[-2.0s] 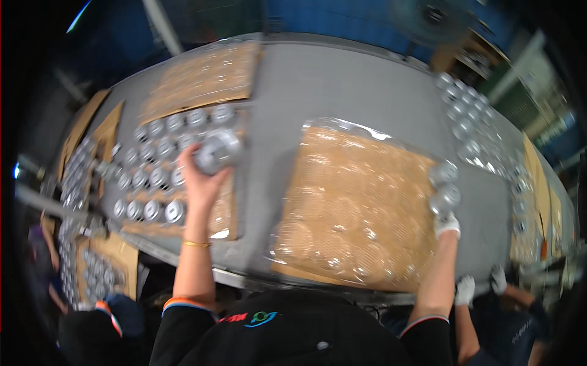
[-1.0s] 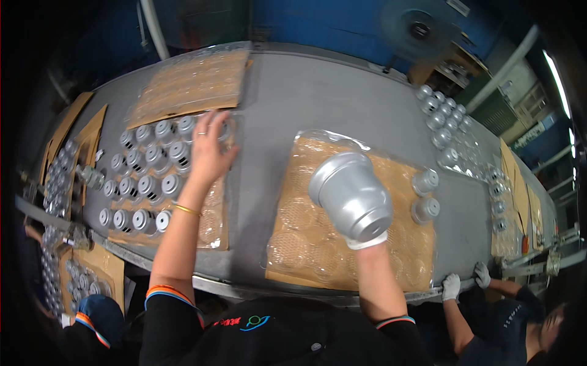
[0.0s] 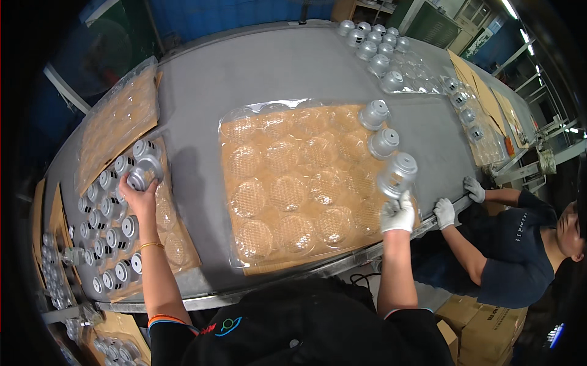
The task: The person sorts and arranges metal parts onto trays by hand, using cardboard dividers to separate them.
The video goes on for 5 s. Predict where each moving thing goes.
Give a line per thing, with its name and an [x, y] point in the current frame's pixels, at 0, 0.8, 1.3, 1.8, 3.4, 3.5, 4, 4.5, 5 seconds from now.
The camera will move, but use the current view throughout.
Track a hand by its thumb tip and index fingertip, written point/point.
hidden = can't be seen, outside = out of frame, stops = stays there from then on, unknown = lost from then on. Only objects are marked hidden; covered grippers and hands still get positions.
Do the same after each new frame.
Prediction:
silver metal cup housing: [398, 176] [399, 210] stops
silver metal cup housing: [144, 174] [210, 184] [303, 196] [374, 143] [392, 177] stops
silver metal cup housing: [138, 263] [138, 263] [138, 263] [147, 260] [189, 199] [192, 194] [247, 175] [317, 124] [294, 123]
left hand: [153, 181]/[127, 172] [230, 201]/[222, 217] [181, 211]/[165, 194] [155, 267]/[137, 256] [214, 224]/[173, 186] [167, 195]/[173, 165] [169, 200]/[166, 179] [142, 218]/[129, 210] [157, 192]/[144, 181]
right hand: [408, 188]/[403, 189] [413, 207]/[433, 196] [329, 165]/[314, 162] [373, 162]/[369, 162] [223, 203]/[226, 206] [221, 216]/[226, 215] [275, 154]/[263, 150] [308, 138]/[309, 134] [301, 144]/[296, 136]

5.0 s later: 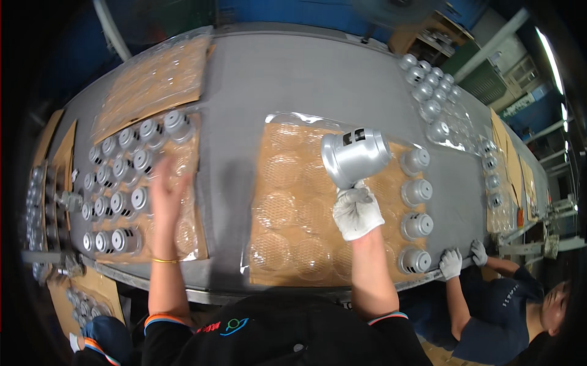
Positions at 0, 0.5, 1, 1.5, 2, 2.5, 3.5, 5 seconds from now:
silver metal cup housing: [356, 156] [303, 208] [307, 229] [314, 225] [311, 248] [308, 236] [388, 152] [388, 153]
silver metal cup housing: [143, 199] [143, 199] [143, 199] [143, 199] [143, 199] [143, 199] [146, 201] [341, 144]
left hand: [185, 176]/[173, 159] [301, 237]/[307, 223] [305, 258]/[305, 245] [303, 255]/[296, 249] [304, 268]/[304, 253] [285, 258]/[283, 247] [156, 202]/[135, 192] [155, 164]/[140, 147]
right hand: [354, 178]/[353, 169] [293, 231]/[331, 167] [334, 191]/[329, 188] [299, 236]/[320, 194] [297, 244]/[300, 222] [330, 199]/[316, 197] [386, 160]/[398, 137] [342, 160]/[340, 166]

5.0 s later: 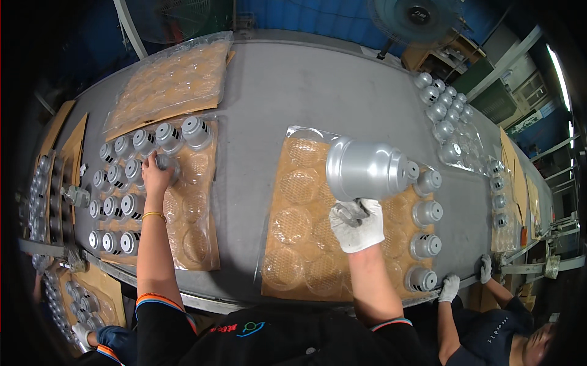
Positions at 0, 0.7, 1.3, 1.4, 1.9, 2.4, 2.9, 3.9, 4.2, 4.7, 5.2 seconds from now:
silver metal cup housing: [367, 170] [297, 213] [294, 175] [289, 177] [284, 207] [260, 202] [236, 186] [231, 197] stops
silver metal cup housing: [165, 167] [165, 167] [165, 167] [165, 167] [165, 167] [165, 167] [165, 167] [165, 167] [165, 167] [166, 166] [182, 143]
silver metal cup housing: [195, 132] [195, 132] [195, 132] [195, 132] [195, 132] [195, 132] [195, 132] [255, 159] [325, 160] [341, 136] [381, 162]
left hand: [169, 168]/[154, 150] [288, 182]/[305, 161] [298, 213]/[311, 181] [298, 215]/[310, 183] [248, 235]/[246, 170] [276, 225]/[243, 175] [208, 142]/[187, 121] [246, 206]/[205, 179] [175, 157]/[153, 139] [170, 171]/[152, 154] [195, 159]/[163, 135]
right hand: [364, 183]/[363, 190] [330, 193]/[309, 184] [326, 200]/[307, 187] [322, 200]/[306, 187] [304, 228]/[306, 221] [290, 219]/[307, 180] [241, 201]/[243, 168] [289, 160]/[274, 150] [335, 155]/[320, 141] [348, 156]/[344, 153] [385, 172]/[381, 167]

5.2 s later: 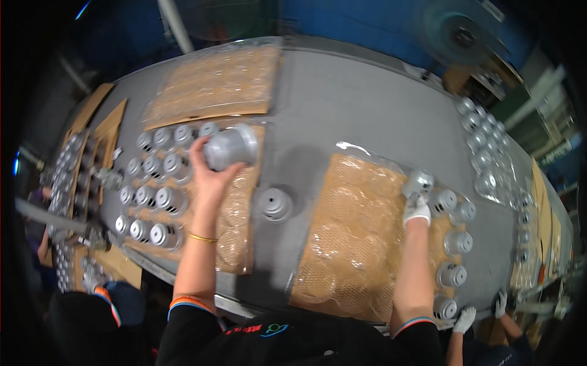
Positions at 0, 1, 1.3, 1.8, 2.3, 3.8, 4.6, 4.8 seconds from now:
silver metal cup housing: [229, 147] [393, 193] [390, 175] [385, 169] [383, 175] stops
silver metal cup housing: [164, 235] [164, 235] [167, 235] [157, 221] [230, 203] [353, 154] [348, 160] [348, 160]
silver metal cup housing: [171, 199] [171, 199] [171, 199] [171, 199] [171, 199] [163, 198] [311, 215] [352, 199]
left hand: [241, 165]/[209, 137] [158, 224]/[138, 217] [169, 229]/[152, 220] [160, 223]/[139, 212] [244, 226]/[204, 190] [171, 204]/[146, 192] [195, 176]/[168, 147] [176, 174]/[159, 156]
right hand: [421, 197]/[418, 191] [391, 193]/[387, 205] [388, 190]/[385, 194] [390, 180]/[391, 178] [356, 189]/[352, 182] [362, 165]/[361, 159] [331, 192]/[312, 189] [350, 192]/[338, 192]

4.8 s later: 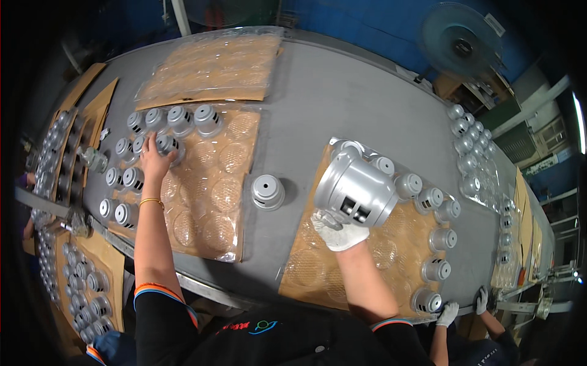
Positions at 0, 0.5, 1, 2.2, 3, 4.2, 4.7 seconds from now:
silver metal cup housing: [356, 189] [352, 176] [339, 188] hidden [339, 192] stops
silver metal cup housing: [170, 147] [171, 145] [196, 133] [325, 149] [291, 159] stops
silver metal cup housing: [207, 120] [207, 120] [207, 120] [207, 120] [226, 120] [397, 186] [372, 196]
silver metal cup housing: [126, 214] [126, 214] [126, 214] [126, 214] [126, 214] [121, 203] [232, 173]
left hand: [171, 153]/[154, 133] [175, 147]/[160, 129] [210, 153]/[174, 129] [253, 114]/[245, 91] [235, 143]/[202, 111] [128, 205]/[111, 192] [244, 201]/[207, 158]
right hand: [354, 182]/[344, 181] [362, 196]/[358, 194] [350, 195]/[356, 189] [341, 158]/[335, 153] [305, 160]/[314, 148] [407, 209]/[401, 208] [378, 211]/[379, 205]

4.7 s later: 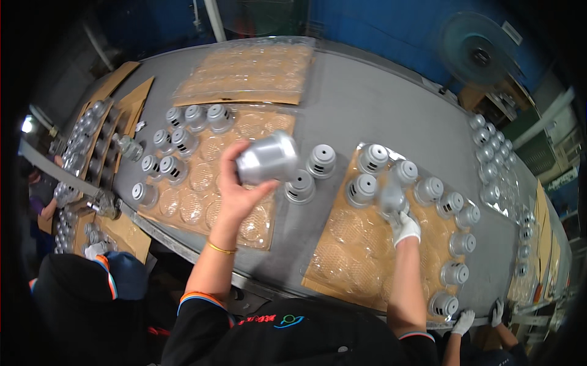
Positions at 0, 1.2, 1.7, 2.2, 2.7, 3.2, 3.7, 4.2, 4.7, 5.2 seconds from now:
silver metal cup housing: [268, 159] [417, 171] [446, 204] [426, 216] [422, 219] stops
silver metal cup housing: [144, 194] [143, 191] [142, 190] [201, 139] [286, 155] [372, 157] [411, 158] [447, 227] [443, 235] [443, 235]
silver metal cup housing: [172, 168] [172, 168] [172, 168] [172, 168] [172, 168] [170, 169] [169, 164] [206, 165] [320, 221] [357, 203]
left hand: [277, 184]/[246, 144] [151, 197]/[134, 188] [146, 191]/[130, 183] [207, 162]/[175, 140] [275, 181]/[263, 163] [174, 167]/[158, 156] [173, 167]/[156, 154] [212, 177]/[185, 156] [319, 245]/[303, 228] [175, 152]/[159, 134]
right hand: [398, 210]/[399, 205] [417, 192]/[415, 187] [447, 222]/[446, 218] [431, 226]/[437, 224] [316, 164]/[315, 164] [379, 155]/[368, 147] [422, 184]/[417, 179] [450, 239]/[449, 233] [382, 232]/[379, 214] [366, 199]/[355, 192]

